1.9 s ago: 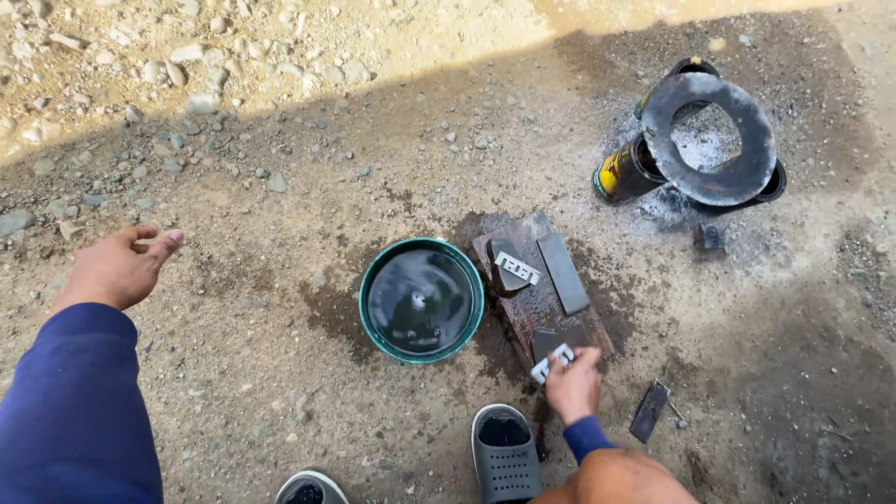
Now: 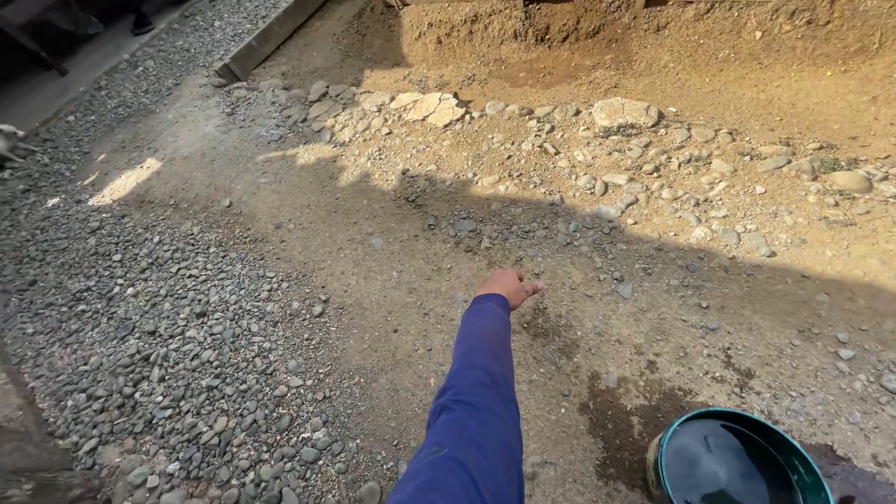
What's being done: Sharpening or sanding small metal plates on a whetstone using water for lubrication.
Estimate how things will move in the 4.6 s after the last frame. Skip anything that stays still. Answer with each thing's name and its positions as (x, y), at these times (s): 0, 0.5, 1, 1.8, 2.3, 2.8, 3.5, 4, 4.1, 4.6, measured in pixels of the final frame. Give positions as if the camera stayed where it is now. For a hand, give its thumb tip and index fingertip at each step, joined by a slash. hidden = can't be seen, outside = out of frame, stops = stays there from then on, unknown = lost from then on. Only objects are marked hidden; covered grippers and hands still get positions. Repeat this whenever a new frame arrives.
left hand: (545, 286)/(520, 282) (548, 292)/(524, 294) (504, 293)/(487, 289) (504, 297)/(483, 291) (506, 302)/(485, 295) (509, 303)/(488, 295) (503, 302)/(483, 293) (510, 304)/(491, 297) stops

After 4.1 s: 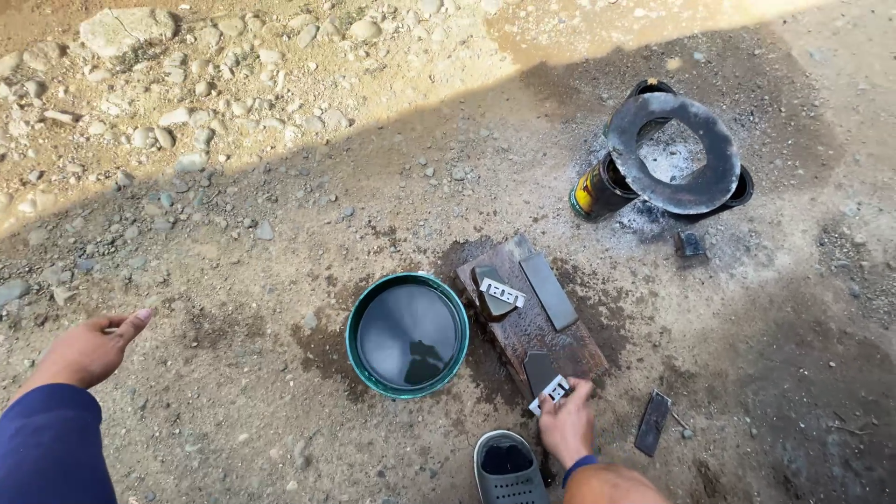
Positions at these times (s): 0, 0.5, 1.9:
small slotted metal plate: (550, 395) (543, 362) (548, 392)

